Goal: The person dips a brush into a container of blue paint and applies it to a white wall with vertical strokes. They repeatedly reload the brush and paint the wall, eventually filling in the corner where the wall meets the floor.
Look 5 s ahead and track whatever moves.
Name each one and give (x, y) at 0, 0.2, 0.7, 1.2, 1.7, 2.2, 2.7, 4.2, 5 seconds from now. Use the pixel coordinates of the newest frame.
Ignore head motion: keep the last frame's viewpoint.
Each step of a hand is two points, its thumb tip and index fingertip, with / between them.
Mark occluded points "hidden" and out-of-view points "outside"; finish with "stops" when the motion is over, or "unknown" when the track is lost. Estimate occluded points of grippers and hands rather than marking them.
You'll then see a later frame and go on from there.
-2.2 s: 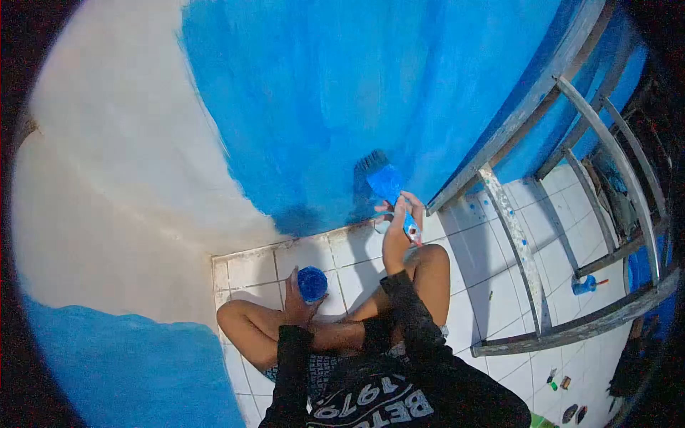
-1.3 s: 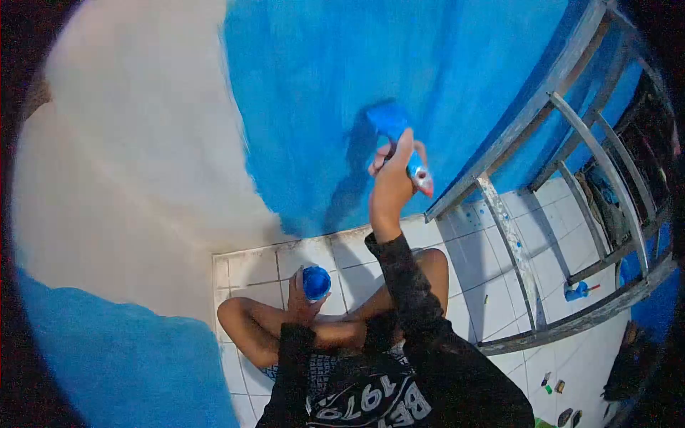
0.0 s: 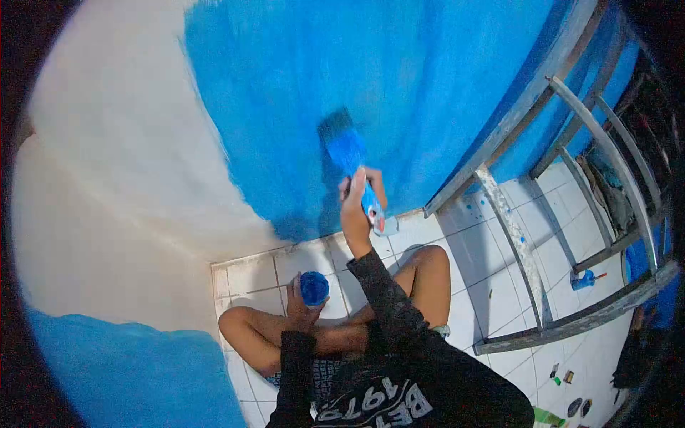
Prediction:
blue paintbrush with orange-tipped handle: (352, 163) (363, 211) (331, 135) (359, 198) (328, 124) (358, 209) (369, 266) (332, 269) (360, 268)
small cup of blue paint: (312, 289) (313, 289) (314, 289) (313, 288) (316, 288) (315, 290) (314, 287) (321, 276) (315, 277)
left hand: (327, 299)/(299, 275) (329, 300)/(298, 273) (326, 299)/(301, 275) (327, 299)/(301, 275) (325, 299)/(300, 277) (328, 299)/(303, 276) (328, 298)/(299, 272) (335, 290)/(297, 258) (338, 288)/(290, 258)
right hand: (359, 171)/(354, 176) (365, 218)/(363, 225) (343, 126)/(332, 147) (361, 201)/(359, 209) (339, 119)/(328, 133) (360, 209)/(357, 218) (379, 266)/(378, 272) (324, 275)/(329, 267) (377, 257)/(372, 271)

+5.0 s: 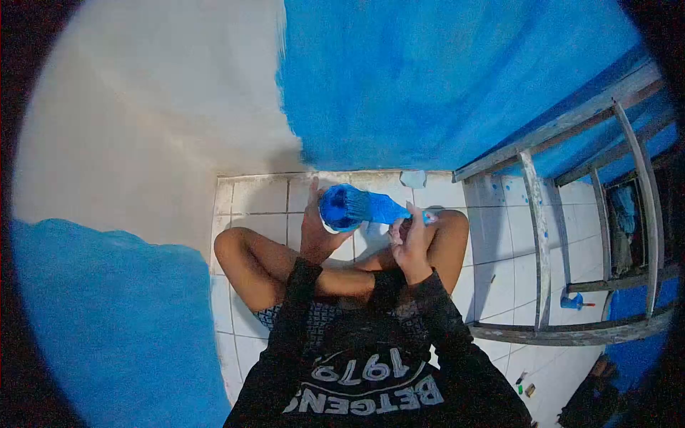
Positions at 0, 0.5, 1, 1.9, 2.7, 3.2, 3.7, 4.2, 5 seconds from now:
blue paintbrush with orange-tipped handle: (390, 211) (388, 216) (378, 223) (393, 207) (491, 47) (482, 35) (430, 138) (479, 19) outside
left hand: (361, 228)/(318, 182) (361, 230)/(329, 185) (362, 229)/(324, 186) (360, 230)/(327, 187) (358, 237)/(329, 197) (353, 233)/(324, 197) (358, 248)/(323, 207) (332, 249)/(308, 228) (325, 259)/(324, 254)
right hand: (411, 204)/(402, 218) (398, 215)/(401, 211) (376, 232)/(380, 220) (405, 202)/(400, 212) (491, 63)/(496, 37) (495, 70)/(488, 30) (442, 152)/(431, 128) (477, 48)/(471, 15) (500, 23)/outside

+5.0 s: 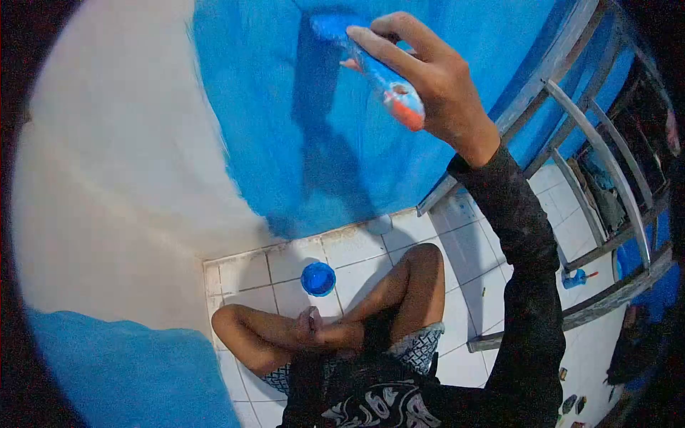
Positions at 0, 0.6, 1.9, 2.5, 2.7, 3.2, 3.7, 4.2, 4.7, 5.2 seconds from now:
blue paintbrush with orange-tipped handle: (362, 56) (377, 178) (489, 18) (390, 193) (424, 126) (431, 92) (438, 128) (461, 51) (382, 182) (384, 39)
right hand: (375, 84)/(348, 43) (389, 193)/(371, 172) (435, 15)/outside (404, 210)/(390, 186) (428, 135)/(421, 114) (444, 123)/(432, 95) (449, 148)/(435, 116) (468, 66)/(454, 36) (390, 196)/(380, 175) (403, 57)/(381, 30)

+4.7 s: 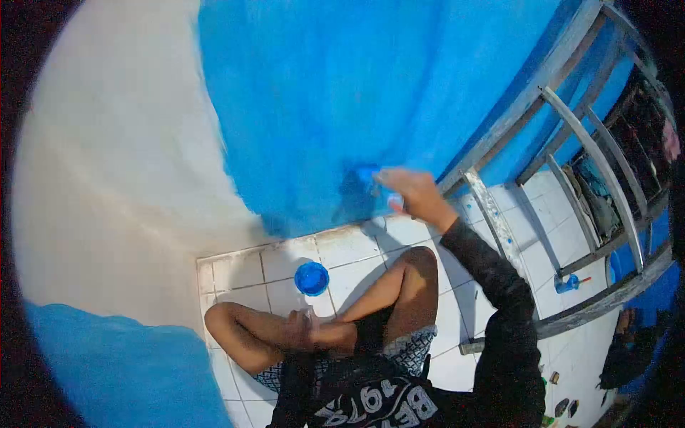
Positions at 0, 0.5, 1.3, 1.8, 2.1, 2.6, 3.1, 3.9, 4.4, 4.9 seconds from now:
blue paintbrush with orange-tipped handle: (379, 184) (389, 44) (378, 37) (356, 211) (360, 223) (433, 101) (381, 225) (396, 213) (414, 139) (507, 21)
left hand: (305, 317)/(296, 313) (315, 312)/(310, 311) (312, 313)/(307, 310) (312, 308)/(308, 307) (310, 312)/(307, 311) (311, 311)/(308, 308) (313, 312)/(313, 308) (310, 313)/(306, 307) (306, 313)/(304, 306) (304, 312)/(298, 310)
right hand: (386, 197)/(378, 177) (406, 62)/(387, 35) (378, 56)/(364, 27) (369, 228)/(355, 210) (374, 242)/(359, 221) (435, 118)/(430, 88) (394, 240)/(382, 222) (409, 222)/(398, 204) (425, 155)/(412, 135) (483, 9)/outside

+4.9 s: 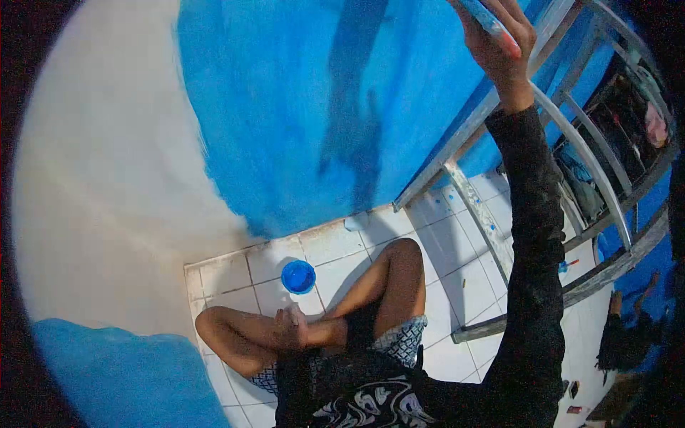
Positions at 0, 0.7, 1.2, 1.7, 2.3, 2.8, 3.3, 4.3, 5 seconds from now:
blue paintbrush with orange-tipped handle: (472, 9) (389, 126) (305, 105) (346, 204) (342, 213) (256, 89) (271, 205) (262, 217) (238, 99)
left hand: (293, 311)/(287, 310) (297, 304)/(300, 307) (299, 310)/(292, 310) (298, 313)/(294, 307) (300, 313)/(298, 305) stops
right hand: outside (407, 156)/(390, 125) (326, 119)/(296, 100) (346, 220)/(347, 204) (357, 204)/(354, 204) (264, 100)/(237, 80) (285, 217)/(267, 213) (275, 226)/(258, 217) (244, 123)/(220, 104)

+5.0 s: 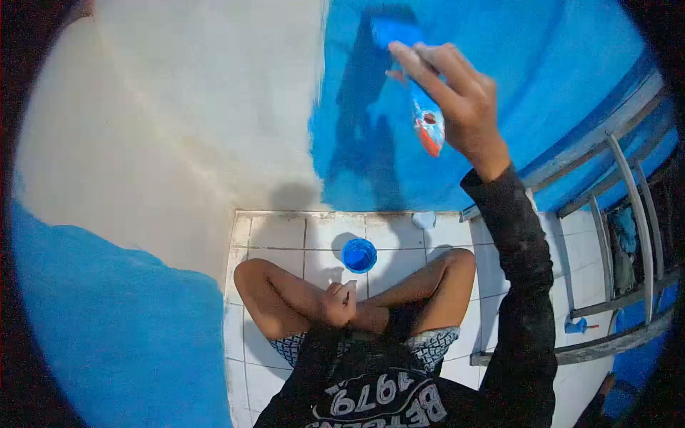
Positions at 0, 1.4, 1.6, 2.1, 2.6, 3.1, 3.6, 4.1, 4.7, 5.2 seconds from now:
blue paintbrush with orange-tipped handle: (409, 64) (360, 195) (359, 204) (372, 185) (438, 57) (371, 217) (445, 85) (398, 165) (416, 237) (411, 250)
left hand: (352, 292)/(353, 285) (353, 308)/(356, 298) (352, 309)/(355, 300) (353, 302)/(352, 294) (354, 300)/(356, 291) (350, 301)/(350, 295) (351, 298)/(351, 293) (350, 299)/(351, 295) (365, 284)/(338, 245) (373, 274)/(341, 233)
right hand: (402, 89)/(392, 60) (367, 206)/(355, 189) (369, 217)/(353, 199) (382, 192)/(372, 175) (431, 80)/(426, 43) (378, 227)/(368, 208) (442, 100)/(436, 73) (403, 181)/(395, 160) (431, 237)/(425, 239) (426, 248)/(419, 258)

